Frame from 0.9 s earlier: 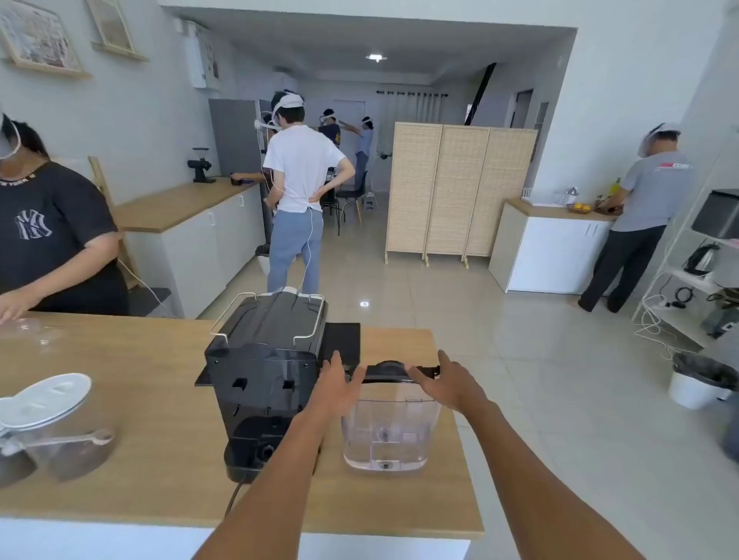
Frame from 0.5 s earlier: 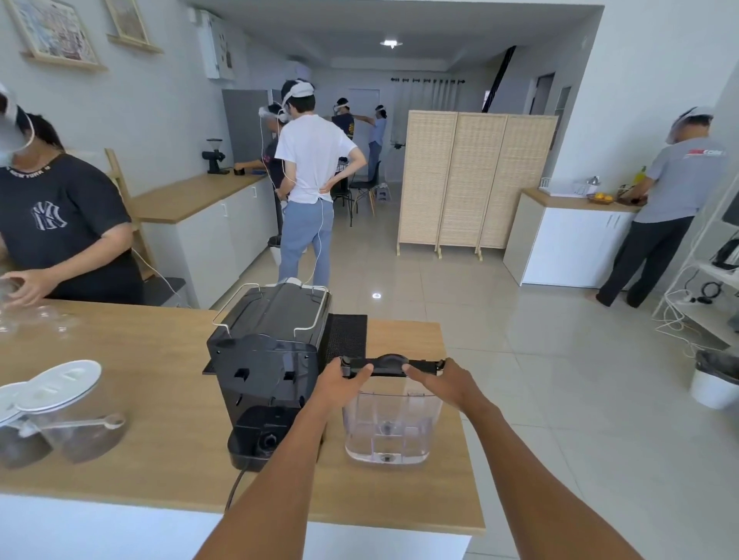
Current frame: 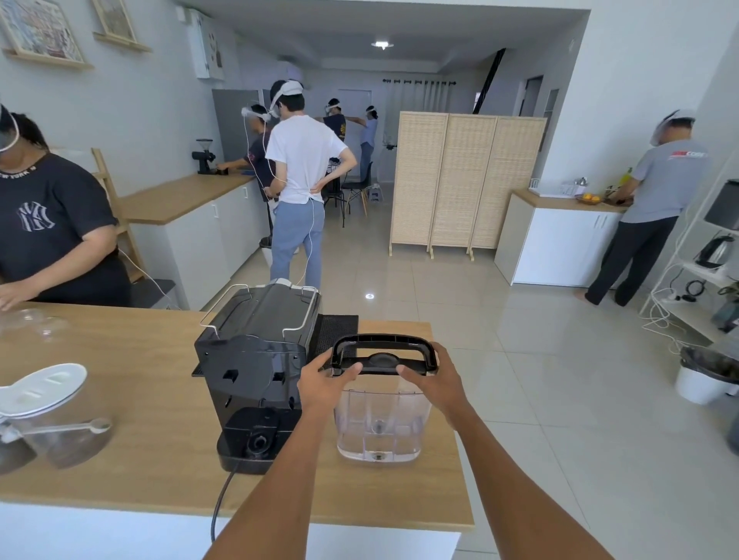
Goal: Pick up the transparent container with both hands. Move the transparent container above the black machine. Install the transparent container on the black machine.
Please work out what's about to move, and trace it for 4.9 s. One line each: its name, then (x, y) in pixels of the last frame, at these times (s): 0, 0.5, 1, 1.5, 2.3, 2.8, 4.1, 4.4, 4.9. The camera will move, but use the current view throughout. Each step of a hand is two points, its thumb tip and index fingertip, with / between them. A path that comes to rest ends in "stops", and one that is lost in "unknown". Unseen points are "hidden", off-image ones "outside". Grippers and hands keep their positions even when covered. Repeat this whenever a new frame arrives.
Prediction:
transparent water tank with black lid: (381, 408) (381, 408) (382, 409) (381, 410) (382, 410) (382, 407) (374, 407) (354, 399) (262, 391)
left hand: (360, 365)/(330, 353) (361, 366)/(336, 366) (344, 342)/(337, 364) (341, 346)/(347, 364) (342, 376)/(335, 352) (342, 380)/(335, 354) (351, 412)/(329, 351) (328, 400)/(304, 336) (235, 386)/(208, 324)
right hand: (397, 367)/(419, 345) (402, 372)/(428, 349) (426, 346)/(427, 355) (426, 351)/(419, 354) (422, 378)/(426, 354) (421, 382)/(425, 356) (397, 403)/(422, 358) (381, 399)/(409, 350) (295, 391)/(326, 337)

